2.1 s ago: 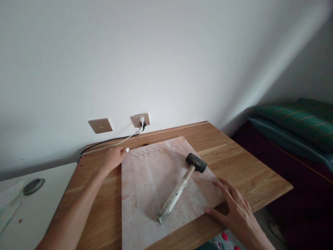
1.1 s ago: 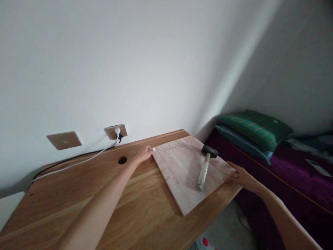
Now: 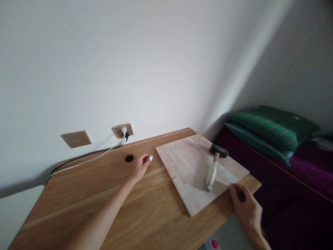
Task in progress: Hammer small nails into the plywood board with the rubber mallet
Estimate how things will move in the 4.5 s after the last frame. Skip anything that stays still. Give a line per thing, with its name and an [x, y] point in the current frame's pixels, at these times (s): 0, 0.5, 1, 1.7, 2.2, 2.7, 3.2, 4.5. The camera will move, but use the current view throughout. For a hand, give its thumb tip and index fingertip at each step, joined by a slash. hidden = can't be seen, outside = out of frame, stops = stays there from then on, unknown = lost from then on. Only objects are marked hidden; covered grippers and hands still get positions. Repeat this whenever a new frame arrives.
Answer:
plywood board: [198, 170] [197, 169] [183, 187] [144, 204] stops
rubber mallet with wooden handle: [214, 165] [215, 164] [202, 179] [162, 205] stops
small metal nail: hidden hidden hidden [112, 175] hidden hidden hidden [127, 189]
left hand: [152, 157]/[152, 159] [158, 147]/[158, 148] [142, 160]/[141, 159] [101, 169]/[103, 169] [112, 178]/[116, 179] [112, 178]/[114, 178] [114, 178]/[114, 178] [122, 184]/[126, 184]
right hand: [232, 185]/[233, 186] [243, 170]/[245, 166] [236, 183]/[238, 177] [203, 185]/[202, 179] [148, 164]/[146, 164] [136, 164]/[136, 166] [135, 167]/[137, 169] [137, 168]/[135, 170]

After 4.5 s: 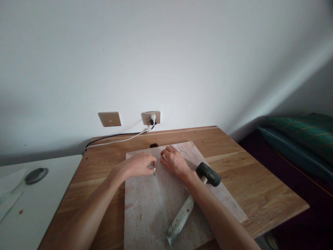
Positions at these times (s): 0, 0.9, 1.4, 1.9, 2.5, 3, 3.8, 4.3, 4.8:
small metal nail: [155, 174] [151, 184] stops
small metal nail: hidden hidden hidden [165, 158] [164, 161] [164, 161] [163, 163] [163, 165] [163, 167]
left hand: [150, 168]/[153, 169] [148, 158]/[151, 160] [147, 158]/[150, 160] [147, 158]/[148, 159] [150, 160]/[149, 163] [149, 161]/[148, 164] [148, 162]/[148, 165] [149, 161]/[148, 165] [151, 158]/[154, 158]
right hand: [163, 156]/[161, 157] [163, 156]/[159, 156] [163, 156]/[158, 156] [166, 158]/[163, 159] [166, 162]/[162, 162] [165, 162]/[162, 162] [166, 164]/[162, 165] [166, 166]/[162, 168] [169, 163]/[166, 164]

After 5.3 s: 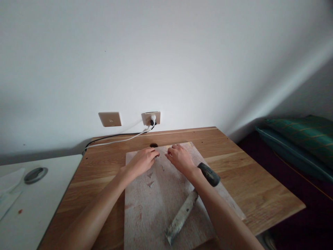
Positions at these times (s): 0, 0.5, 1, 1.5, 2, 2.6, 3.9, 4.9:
small metal nail: hidden [156, 157] [156, 157] [158, 165] hidden hidden [155, 177] [155, 177]
small metal nail: [166, 155] [165, 154] [165, 179] stops
small metal nail: hidden hidden [174, 153] [174, 153] [173, 154] [157, 175] stops
left hand: [152, 158]/[158, 159] [153, 157]/[156, 159] [154, 155]/[154, 157] [157, 163]/[154, 167] [154, 161]/[155, 164] stops
right hand: [166, 154]/[168, 156] [167, 156]/[164, 157] [168, 181]/[165, 179] [174, 152]/[177, 155] [171, 155]/[172, 152] [164, 177]/[158, 179] [171, 172]/[165, 169] [181, 155]/[179, 156]

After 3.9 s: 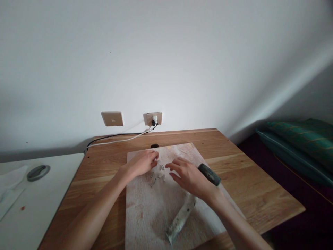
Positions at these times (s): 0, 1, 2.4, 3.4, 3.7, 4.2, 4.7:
plywood board: [172, 192] [172, 192] [173, 192] [134, 203] [121, 207] [98, 211] [110, 209]
rubber mallet with wooden handle: [192, 199] [192, 199] [195, 195] [158, 204] [141, 206] [119, 210] [127, 211]
left hand: [155, 161]/[156, 162] [154, 160]/[155, 162] [133, 157]/[135, 155] [97, 159]/[94, 166] [80, 160]/[77, 169] [63, 160]/[63, 165] [76, 160]/[72, 164]
right hand: [172, 172]/[166, 169] [182, 155]/[180, 156] [228, 206]/[225, 195] [190, 231]/[191, 206] [175, 242]/[176, 211] [167, 236]/[163, 216] [174, 242]/[167, 212]

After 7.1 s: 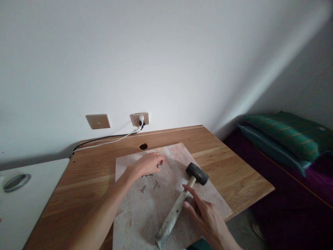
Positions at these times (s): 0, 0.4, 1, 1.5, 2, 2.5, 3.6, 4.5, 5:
rubber mallet with wooden handle: [184, 196] [194, 193] [206, 179] [199, 172] [198, 171] [199, 171] [199, 171] [204, 167] [205, 159]
left hand: [156, 167]/[160, 168] [156, 169]/[164, 169] [160, 173]/[163, 174] [171, 152]/[175, 153] [173, 152]/[177, 154] [175, 152]/[177, 152] [175, 153]/[179, 154] [175, 154]/[178, 150] [176, 154]/[179, 149]
right hand: [185, 201]/[182, 188] [191, 185]/[189, 191] [196, 162]/[194, 163] [192, 165]/[189, 156] [191, 164]/[189, 159] [191, 164]/[190, 159] [191, 164]/[190, 160] [195, 162]/[194, 165] [197, 157]/[195, 153]

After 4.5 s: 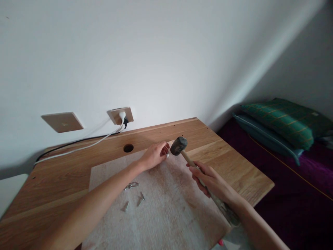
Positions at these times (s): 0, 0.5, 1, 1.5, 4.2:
rubber mallet with wooden handle: [198, 172] [200, 164] [199, 168] [194, 165] hidden
left hand: [165, 155]/[168, 151] [166, 155]/[169, 150] [166, 155]/[170, 149] [166, 154]/[172, 151] [158, 148]/[161, 144]
right hand: [188, 167]/[187, 169] [190, 162]/[188, 155] [189, 166]/[192, 169] [184, 165]/[190, 168] unknown

